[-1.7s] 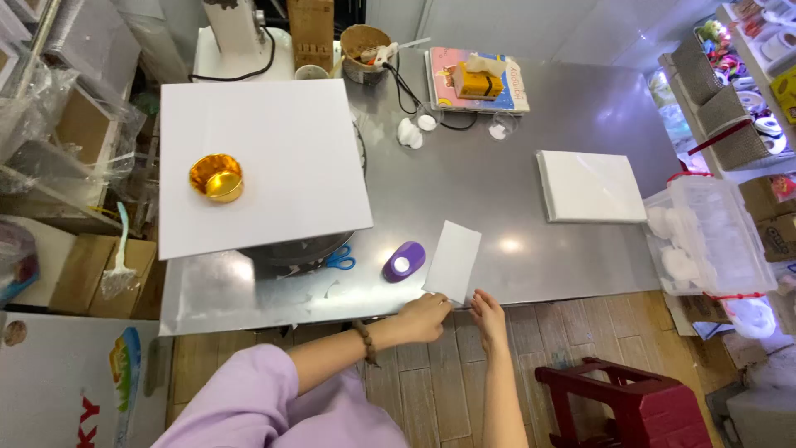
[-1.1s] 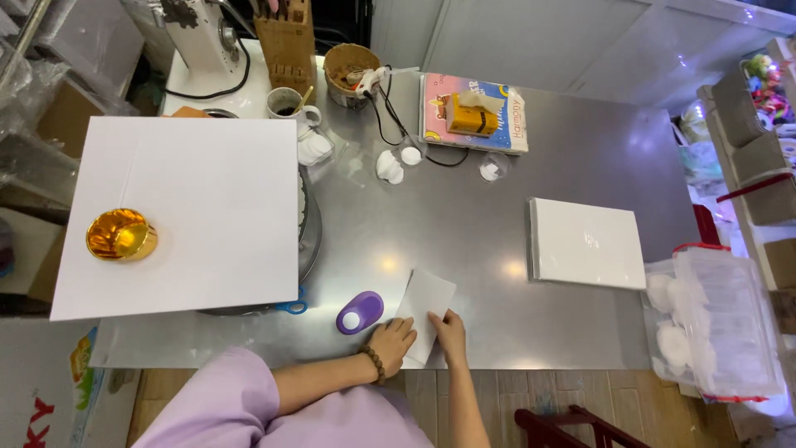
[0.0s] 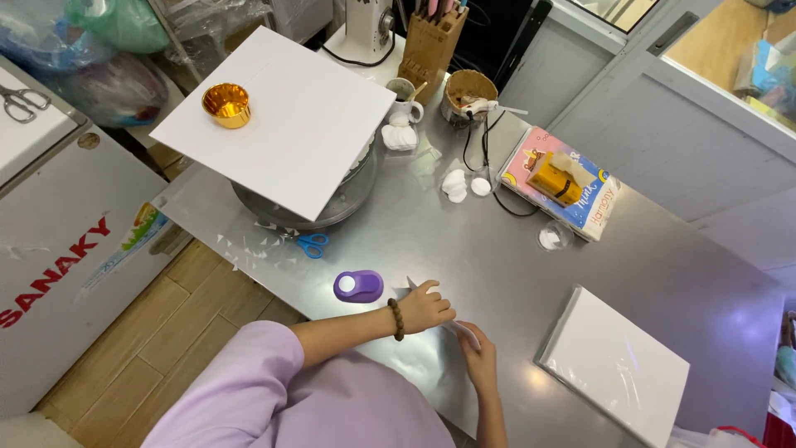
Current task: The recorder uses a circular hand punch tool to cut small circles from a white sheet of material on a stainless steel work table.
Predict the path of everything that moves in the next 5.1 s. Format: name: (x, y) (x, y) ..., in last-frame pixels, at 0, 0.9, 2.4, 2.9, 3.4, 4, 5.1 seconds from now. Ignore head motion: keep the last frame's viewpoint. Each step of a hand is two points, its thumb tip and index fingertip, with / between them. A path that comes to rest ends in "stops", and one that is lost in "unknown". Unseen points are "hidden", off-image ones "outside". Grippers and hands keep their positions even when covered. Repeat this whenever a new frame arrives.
white sheet: (455, 327) (446, 309) (444, 328) (401, 309) (388, 322) (394, 323) (408, 293)
purple circle punch: (358, 286) (358, 286) (358, 286) (359, 288) (380, 288) (387, 289) (392, 286)
left hand: (442, 315)/(446, 314) (425, 286)/(424, 275) (451, 277)/(454, 273) (357, 251)/(351, 251) (377, 248)/(375, 255) (390, 245)/(384, 259) (399, 252)/(391, 243)
right hand: (461, 334)/(456, 323) (456, 335)/(458, 332) (451, 327)/(452, 318) (405, 305)/(408, 299) (391, 306)/(397, 301) (400, 309)/(405, 307) (415, 296)/(426, 285)

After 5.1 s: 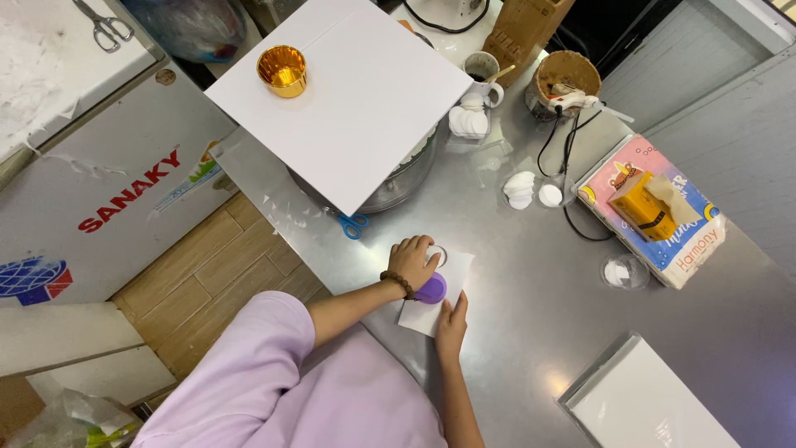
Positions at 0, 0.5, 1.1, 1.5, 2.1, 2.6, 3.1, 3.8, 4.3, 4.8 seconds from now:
white sheet: (439, 296) (435, 298) (450, 280) (448, 269) (457, 268) (488, 327) (475, 308) (474, 308) (465, 293) (438, 298)
purple circle punch: (424, 285) (424, 285) (424, 285) (425, 286) (430, 295) (408, 310) (408, 310) (414, 299) (416, 293) (419, 290)
left hand: (437, 256)/(431, 244) (422, 255)/(429, 247) (433, 256)/(432, 245) (427, 255)/(431, 246) (437, 267)/(437, 242) (489, 324)/(483, 321) (470, 292)/(490, 284) (438, 263)/(433, 240) (433, 257)/(425, 240) (423, 252)/(423, 242)
right hand: (446, 302)/(460, 291) (446, 303)/(461, 290) (454, 316)/(464, 304) (453, 303)/(464, 289) (470, 301)/(479, 284) (541, 342)/(530, 311) (482, 339)/(473, 328) (465, 328)/(458, 330) (458, 310)/(455, 318) (437, 316)/(446, 314)

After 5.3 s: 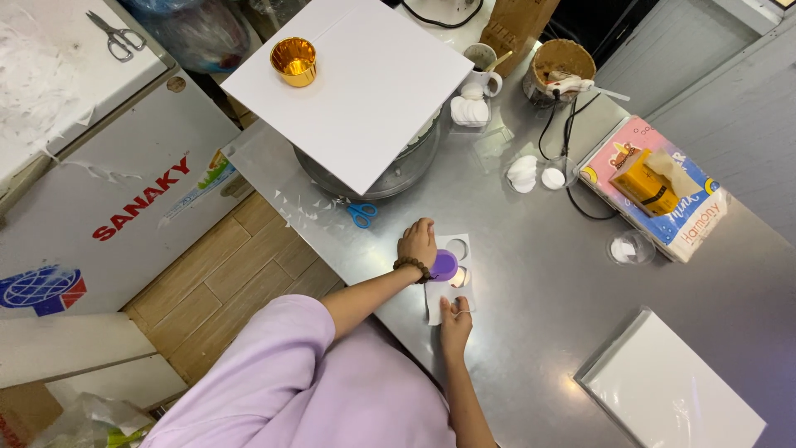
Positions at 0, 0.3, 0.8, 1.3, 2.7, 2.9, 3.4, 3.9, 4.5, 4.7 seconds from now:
white sheet: (450, 280) (451, 289) (454, 297) (451, 294) (456, 279) (458, 277) (454, 285) (457, 247) stops
left hand: (431, 229)/(431, 223) (433, 226)/(434, 226) (440, 227)/(432, 235) (434, 228)/(428, 234) (440, 230)/(433, 238) (433, 231)/(432, 238) (436, 231)/(435, 231) (444, 235)/(438, 232) stops
right hand: (443, 297)/(449, 300) (445, 308)/(451, 310) (450, 314)/(452, 319) (446, 313)/(449, 324) (451, 292)/(455, 304) (448, 292)/(454, 304) (449, 316)/(455, 313) (450, 283)/(462, 282) stops

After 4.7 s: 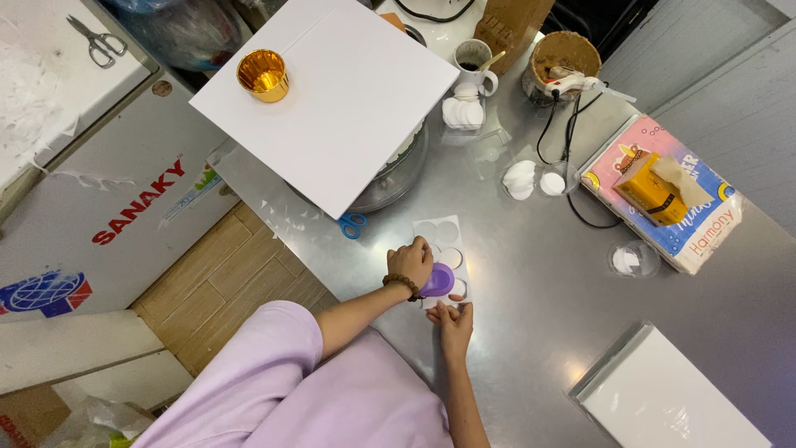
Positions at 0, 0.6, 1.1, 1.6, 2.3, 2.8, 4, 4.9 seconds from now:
white sheet: (443, 259) (443, 256) (495, 287) (495, 311) stops
purple circle punch: (430, 277) (430, 275) (411, 284) (406, 279) (379, 236) (367, 232) stops
small stack of white circles: hidden hidden hidden hidden (407, 285) (410, 282) (410, 283) (411, 263)
left hand: (428, 250)/(426, 251) (423, 246)/(427, 246) (418, 263)/(415, 248) (411, 281)/(401, 264) (394, 255)/(393, 229) (415, 265)/(413, 260) (415, 288)/(410, 258) (413, 270)/(408, 255)
right hand: (441, 302)/(449, 298) (441, 300)/(450, 295) (490, 326)/(504, 322) (510, 361)/(550, 360) (479, 362)/(494, 350) (442, 357)/(443, 346) (446, 353)/(461, 352) (413, 320)/(414, 300)

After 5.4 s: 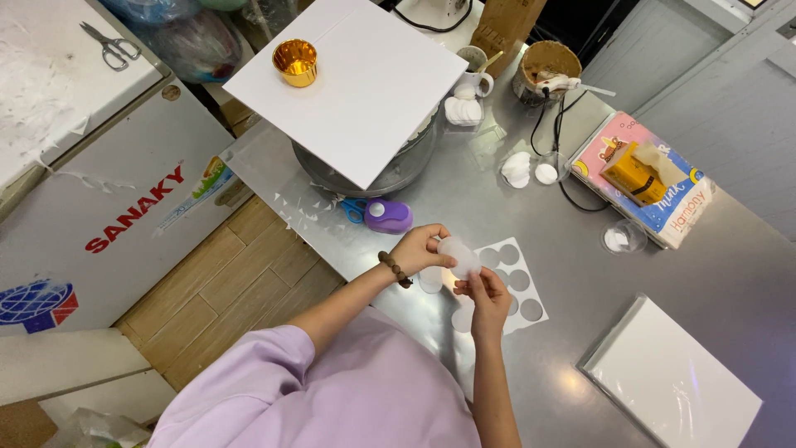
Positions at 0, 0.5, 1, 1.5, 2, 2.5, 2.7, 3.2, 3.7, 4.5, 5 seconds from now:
small stack of white circles: (458, 256) (441, 241) (458, 288) (468, 318) (467, 320) (469, 299) (477, 295) (490, 319) (495, 328) (504, 305) (524, 333)
left hand: (454, 263)/(450, 248) (441, 252)/(439, 236) (458, 292)/(458, 281) (434, 276)/(420, 252) (422, 260)/(417, 247) (464, 286)/(477, 280) (471, 292)/(488, 273) (494, 326)/(530, 294) (485, 340)/(490, 324) (489, 323)/(495, 303) (431, 286)/(429, 269)
right hand: (477, 273)/(469, 267) (485, 289)/(492, 286) (469, 300)/(471, 297) (473, 324)/(475, 322) (471, 325)/(473, 322) (473, 306)/(475, 301) (487, 306)/(478, 301) (502, 328)/(479, 306) (516, 330)/(486, 318) (516, 313)/(499, 294) (527, 339)/(525, 321)

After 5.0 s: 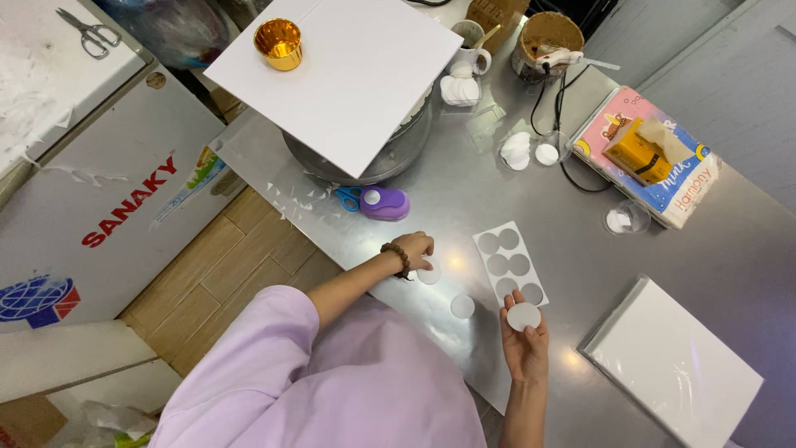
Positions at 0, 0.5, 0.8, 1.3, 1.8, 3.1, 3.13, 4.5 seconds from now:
small stack of white circles: (524, 317) (514, 296) (579, 166) (568, 145) (570, 144) (550, 144) stops
white cut-out circle: (463, 306) (463, 306) (463, 306) (463, 306) (463, 306) (464, 290) (464, 289) (488, 279)
white cut-out circle: (428, 268) (428, 268) (428, 268) (428, 268) (428, 268) (426, 245) (425, 243) (468, 254)
left hand: (430, 270)/(427, 253) (508, 309)/(521, 295) (571, 187)/(574, 171) (567, 159)/(560, 151) (572, 145)/(584, 121) (430, 253)/(431, 235) (429, 250)/(429, 233) (469, 255)/(473, 244)
right hand: (526, 324)/(525, 305) (524, 299)/(509, 276) (571, 286)/(551, 272) (542, 309)/(525, 294) (545, 304)/(527, 292) (463, 286)/(472, 284) (464, 286)/(472, 284) (489, 274)/(488, 271)

